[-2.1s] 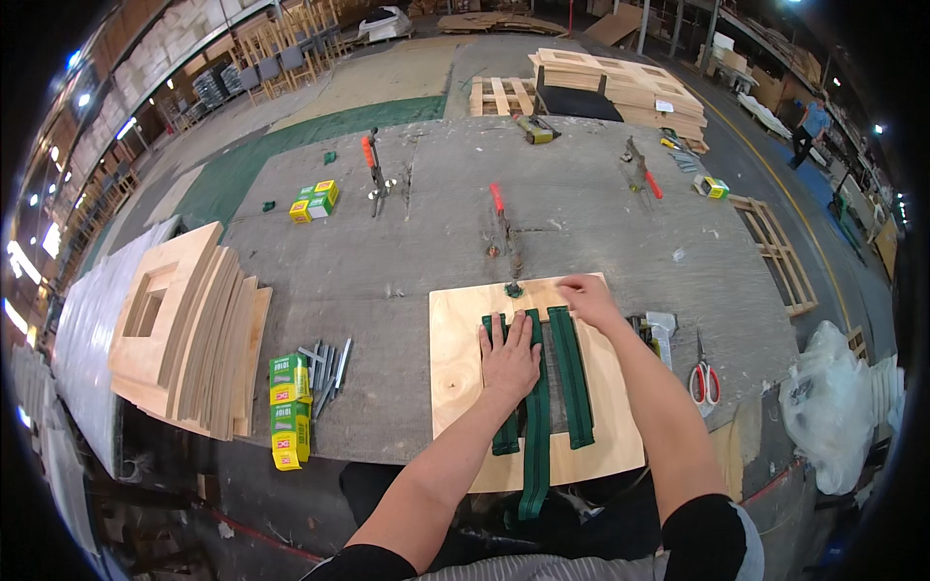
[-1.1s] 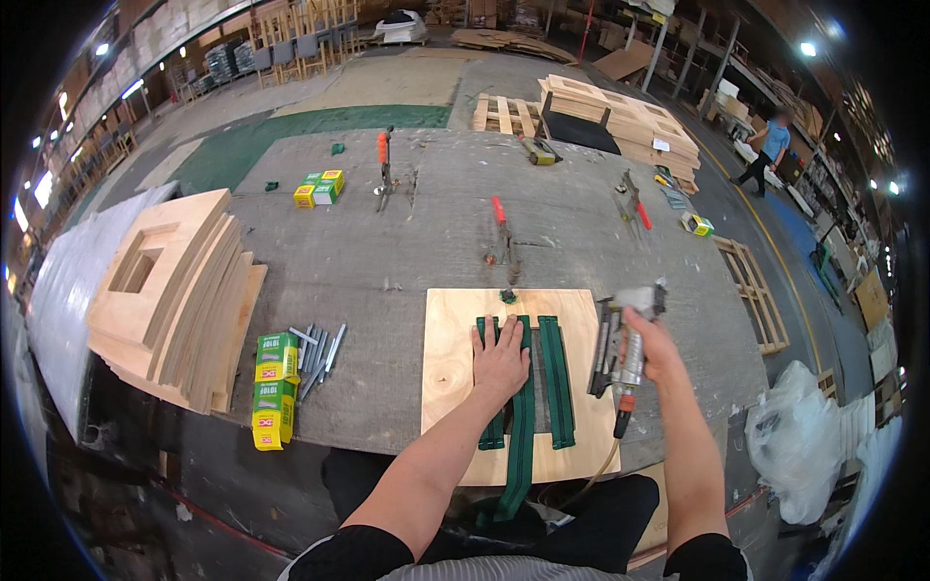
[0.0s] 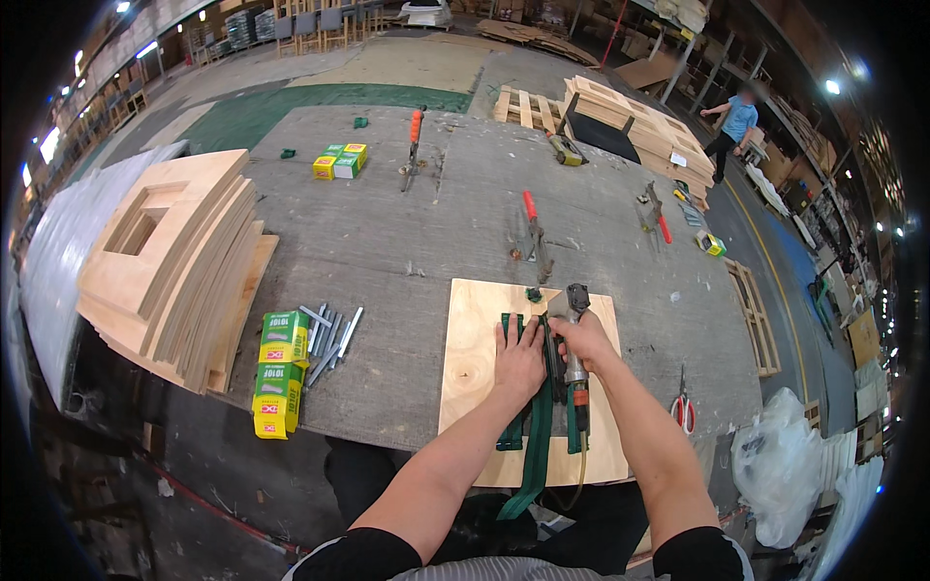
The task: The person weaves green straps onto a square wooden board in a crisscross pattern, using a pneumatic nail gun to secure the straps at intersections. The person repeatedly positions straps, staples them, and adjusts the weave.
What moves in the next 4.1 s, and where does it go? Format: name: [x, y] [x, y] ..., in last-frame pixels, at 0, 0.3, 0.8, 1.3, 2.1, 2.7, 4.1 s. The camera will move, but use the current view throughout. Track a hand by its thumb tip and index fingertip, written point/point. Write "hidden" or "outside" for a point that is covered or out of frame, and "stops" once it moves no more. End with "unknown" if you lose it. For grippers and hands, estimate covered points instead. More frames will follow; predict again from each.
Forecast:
pneumatic staple gun: [573, 346] [574, 346] [573, 348] [581, 344] [658, 379] stops
left hand: [543, 349]/[541, 321] [540, 353]/[539, 337] [541, 351]/[538, 342] [538, 351]/[537, 341] [531, 337]/[528, 328] [547, 425]/[533, 379] [519, 482]/[556, 449]
right hand: [551, 320]/[556, 321] [550, 320]/[554, 324] [547, 325]/[552, 328] [557, 322]/[564, 324] [659, 352]/[659, 361] [638, 416]/[638, 404] [532, 474]/[519, 485]

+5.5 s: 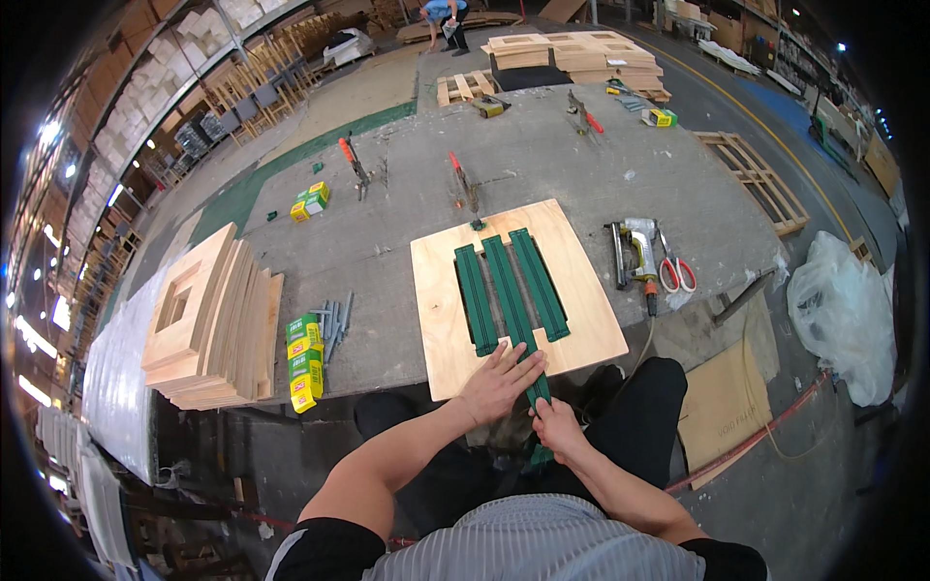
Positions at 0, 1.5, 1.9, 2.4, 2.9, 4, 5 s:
pneumatic staple gun: [638, 254] [638, 254] [648, 253] [593, 329] [548, 364] [526, 379] [546, 354]
long green webbing strap: [526, 349] [525, 342] [532, 342] [539, 338] [543, 335] [538, 332] [516, 327]
left hand: [517, 391]/[545, 360] [542, 380]/[537, 356] [543, 384]/[541, 362] [540, 383]/[536, 361] [510, 368]/[520, 351] [547, 381]/[540, 372] [511, 303]/[521, 313]
right hand: [538, 397]/[532, 413] [637, 287]/[643, 291] [642, 252]/[655, 250] [589, 308]/[599, 312] [543, 361]/[548, 358] [534, 378]/[540, 374] [547, 359]/[562, 325]

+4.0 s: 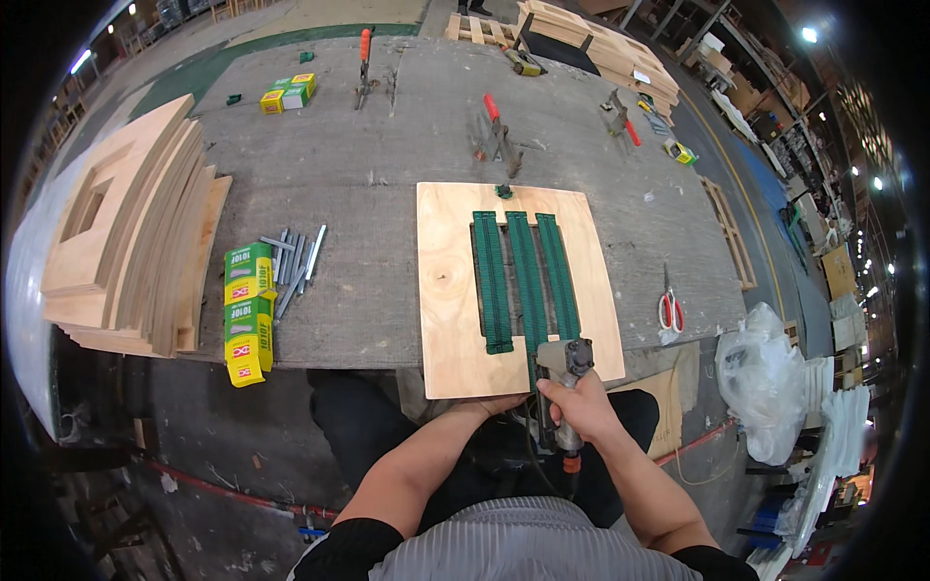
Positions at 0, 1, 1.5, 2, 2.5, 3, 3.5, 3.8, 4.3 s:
pneumatic staple gun: [562, 394] [596, 378] [582, 374] [574, 375] [593, 377] [671, 302] [669, 291] stops
red-handled scissors: [670, 305] [670, 305] [670, 305] [670, 305] [670, 305] [670, 305] [659, 287] [687, 308] [600, 351]
left hand: [536, 375]/[525, 363] [525, 287]/[528, 298] [526, 289]/[531, 300] [528, 289]/[531, 300] [526, 291]/[529, 302] [546, 376]/[529, 364] [539, 369]/[518, 364] [538, 343]/[528, 345] [527, 299]/[532, 313]
right hand: [542, 380]/[545, 375] [565, 365]/[577, 328] [552, 366]/[566, 329] [544, 368]/[559, 327] [568, 358]/[574, 333] [649, 267]/[641, 272] [652, 289]/[662, 282] [675, 307]/[686, 288] [593, 363]/[593, 336]

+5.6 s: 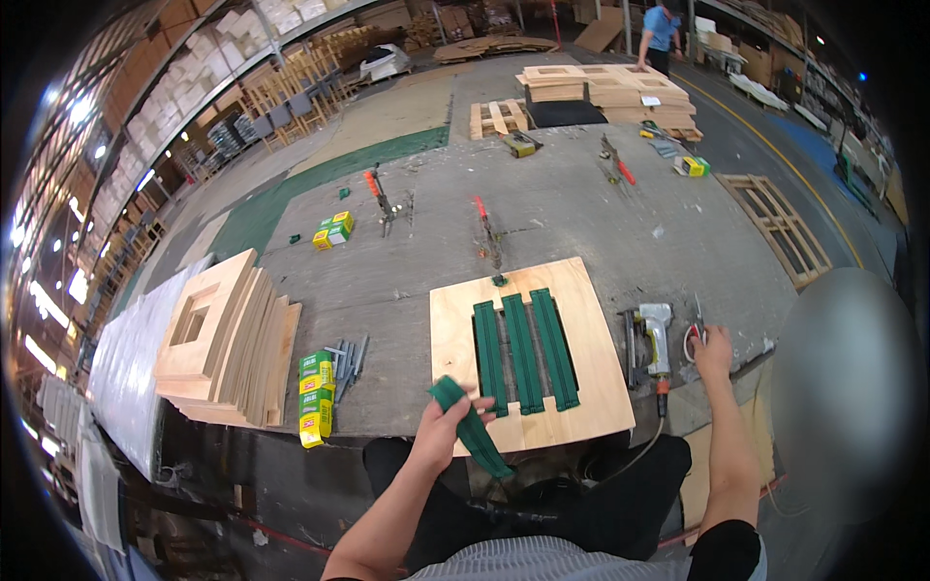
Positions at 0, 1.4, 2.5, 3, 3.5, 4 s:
square plywood board with green webbing: [525, 354] [525, 354] [506, 354] [479, 372] [498, 368] [499, 361]
long green webbing strap: [469, 427] [487, 403] [514, 486] [479, 487] [397, 456] [430, 484]
red-handled toggle clamp: [488, 231] [477, 202] [474, 214] stops
left hand: [468, 398]/[474, 383] [484, 353]/[482, 333] [519, 461]/[538, 448] [476, 448]/[485, 438] [392, 425]/[416, 421] [421, 470]/[434, 465]
right hand: [698, 334]/[709, 319] [486, 177]/[487, 178] [628, 405]/[631, 395] [620, 409]/[588, 406] [585, 404]/[575, 388] [545, 423]/[535, 431]

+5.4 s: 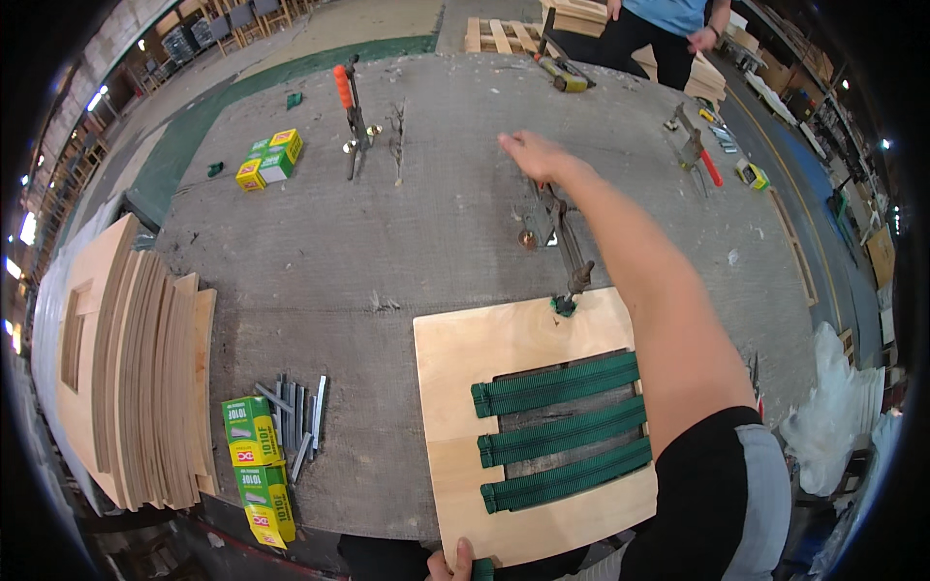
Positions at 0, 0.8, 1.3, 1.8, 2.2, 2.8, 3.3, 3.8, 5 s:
square plywood board with green webbing: [557, 433] [580, 423] stops
long green webbing strap: [482, 569] [461, 536] outside outside [537, 531] [528, 489] [526, 471] [512, 464] [513, 486]
left hand: outside/[460, 538] [455, 548]/[450, 518] [472, 580]/[462, 551] outside/[517, 572] [534, 478]/[532, 465] [535, 457]/[524, 446] [538, 445]/[529, 432] [508, 417]/[506, 412] [506, 369]/[499, 361]
right hand: [497, 137]/[518, 133] [615, 495]/[637, 464] [659, 483]/[667, 460] outside [538, 569]/[531, 565] [540, 518]/[523, 506] [555, 462]/[510, 480] [536, 485]/[509, 482] [538, 371]/[511, 390]

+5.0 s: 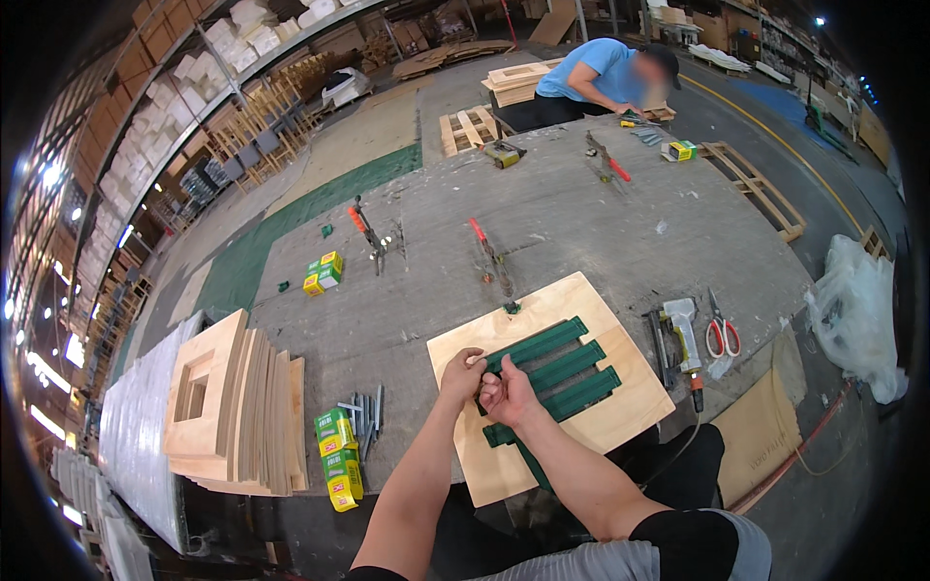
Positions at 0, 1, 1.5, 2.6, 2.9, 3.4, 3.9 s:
long green webbing strap: [520, 443] [507, 395] [515, 403] [530, 411] stops
left hand: [490, 360]/[488, 358] [486, 339]/[483, 339] [492, 343]/[487, 343] [491, 344]/[492, 348] [499, 351]/[494, 344] [447, 357]/[450, 345] [504, 369]/[500, 348]
right hand: [507, 353]/[490, 366] [508, 453]/[506, 441] [501, 433]/[501, 428] [503, 345]/[502, 338] [508, 344]/[508, 340] [502, 340]/[505, 338] [502, 337]/[506, 334]

